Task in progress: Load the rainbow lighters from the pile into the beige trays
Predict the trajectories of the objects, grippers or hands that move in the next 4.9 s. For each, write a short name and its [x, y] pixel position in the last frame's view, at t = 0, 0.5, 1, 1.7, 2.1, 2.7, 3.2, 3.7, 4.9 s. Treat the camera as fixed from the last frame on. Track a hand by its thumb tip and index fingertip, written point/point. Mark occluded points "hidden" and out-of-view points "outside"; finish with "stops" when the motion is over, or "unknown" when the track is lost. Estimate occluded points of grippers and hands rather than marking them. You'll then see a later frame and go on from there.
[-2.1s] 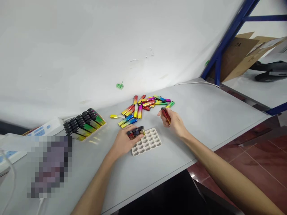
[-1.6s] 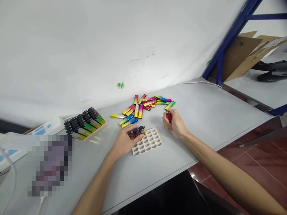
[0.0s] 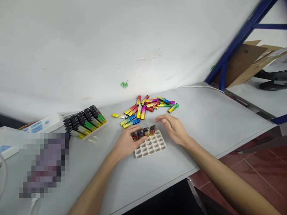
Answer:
green and gold lighter: [173, 108] [177, 113] [172, 114] [172, 116] [178, 118] [178, 119] [162, 122] [159, 129] [159, 128]
blue and gold lighter: [164, 100] [164, 100] [164, 100] [164, 100] [164, 100] [164, 100] [164, 100] [164, 100] [172, 108]
right hand: [162, 120]/[157, 118] [178, 115]/[177, 111] [173, 117]/[171, 111] [172, 112]/[169, 112] [176, 111]/[178, 124] [176, 111]/[178, 123] [165, 120]/[162, 120] [158, 131]/[158, 129] [172, 100]/[167, 105]

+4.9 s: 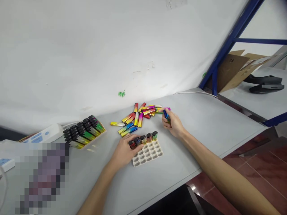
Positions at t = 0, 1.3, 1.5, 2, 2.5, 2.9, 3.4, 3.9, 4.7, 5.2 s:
blue and gold lighter: [166, 116] [167, 119] [166, 119] [162, 119] [147, 144] [134, 149] stops
magenta and gold lighter: [165, 109] [165, 109] [165, 109] [165, 109] [165, 109] [165, 109] [162, 108] [173, 107] [163, 118] [162, 119]
left hand: [143, 143]/[141, 138] [143, 143]/[140, 138] [143, 143]/[140, 138] [140, 147]/[141, 137] [133, 151]/[140, 140] [133, 155]/[138, 151] [138, 154]/[141, 141] [138, 153]/[140, 138] stops
right hand: [166, 109]/[162, 113] [165, 111]/[167, 123] [164, 111]/[166, 124] [163, 111]/[159, 119] [148, 147]/[150, 137] [134, 155]/[132, 151] [160, 114]/[156, 112] [171, 110]/[173, 109] [162, 110]/[160, 115] [161, 110]/[156, 116]

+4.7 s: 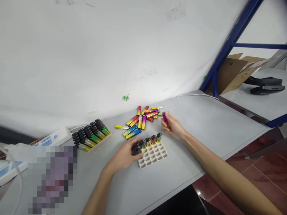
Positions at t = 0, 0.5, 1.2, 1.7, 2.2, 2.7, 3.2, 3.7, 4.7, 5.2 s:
magenta and gold lighter: [166, 120] [165, 122] [168, 123] [168, 122] [167, 121] [149, 150] [144, 147] stops
left hand: [143, 154]/[143, 140] [143, 154]/[143, 141] [143, 153]/[143, 140] [143, 153]/[143, 140] [144, 154]/[144, 140] [147, 161]/[146, 146] [147, 152]/[144, 150] [146, 152]/[145, 147] [146, 151]/[145, 143] [147, 153]/[145, 142]
right hand: [165, 113]/[163, 118] [164, 113]/[160, 119] [166, 115]/[168, 126] [165, 115]/[167, 126] [165, 117]/[163, 121] [149, 154]/[148, 149] [148, 138]/[150, 140] [167, 118]/[169, 116] [160, 118]/[158, 112] [159, 120]/[159, 116]

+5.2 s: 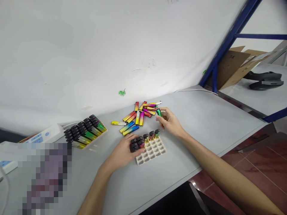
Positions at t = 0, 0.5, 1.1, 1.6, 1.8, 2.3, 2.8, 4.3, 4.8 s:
green and gold lighter: [160, 113] [158, 117] [158, 120] [160, 120] [161, 119] [165, 114] [166, 118] [150, 144] [147, 142]
left hand: [144, 149]/[143, 138] [142, 126]/[138, 128] [158, 121]/[153, 122] [160, 120]/[155, 119] [161, 119]/[156, 117] [147, 118]/[144, 116] [139, 148]/[131, 131] [144, 150]/[143, 139] [144, 150]/[142, 140]
right hand: [157, 116]/[157, 111] [155, 121]/[156, 113] [155, 125]/[157, 117] [156, 124]/[158, 116] [157, 123]/[159, 114] [161, 114]/[163, 111] [165, 110]/[167, 121] [151, 148]/[149, 144] [149, 143]/[149, 140]

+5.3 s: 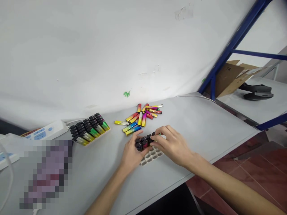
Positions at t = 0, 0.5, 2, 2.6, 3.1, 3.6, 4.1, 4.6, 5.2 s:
magenta and gold lighter: hidden hidden [166, 119] [166, 120] [167, 119] [164, 123] [159, 141] [155, 140] [155, 141]
left hand: [150, 146]/[143, 132] [149, 147]/[145, 134] [148, 147]/[144, 136] [148, 147]/[144, 136] stops
right hand: [153, 142]/[153, 140] [159, 108]/[159, 104] [167, 109]/[160, 114] [166, 114]/[168, 123] [166, 113]/[168, 123] [163, 118]/[165, 121] [161, 145]/[160, 139] [158, 137]/[155, 135] [139, 106]/[139, 106]

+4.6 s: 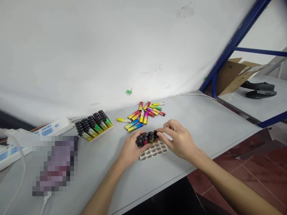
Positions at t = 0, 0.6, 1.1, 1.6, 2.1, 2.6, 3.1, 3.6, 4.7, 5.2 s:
red and gold lighter: [141, 106] [141, 106] [138, 103] [158, 106] [163, 117] [164, 116] [166, 116] [167, 112] [166, 115] [166, 115]
left hand: [150, 144]/[147, 134] [149, 145]/[147, 134] [150, 145]/[147, 135] [149, 144]/[147, 134] [150, 143]/[146, 134] [150, 144]/[144, 130] [149, 134]/[144, 126] [167, 114]/[164, 112] [167, 116]/[162, 110] [165, 116]/[160, 109]
right hand: [160, 133]/[157, 131] [141, 104]/[141, 104] [139, 105]/[140, 102] [156, 105]/[155, 108] [165, 110]/[160, 114] [166, 111]/[163, 114] [167, 111]/[164, 114] [169, 112]/[164, 114] [168, 117]/[163, 115] [167, 118]/[163, 115]

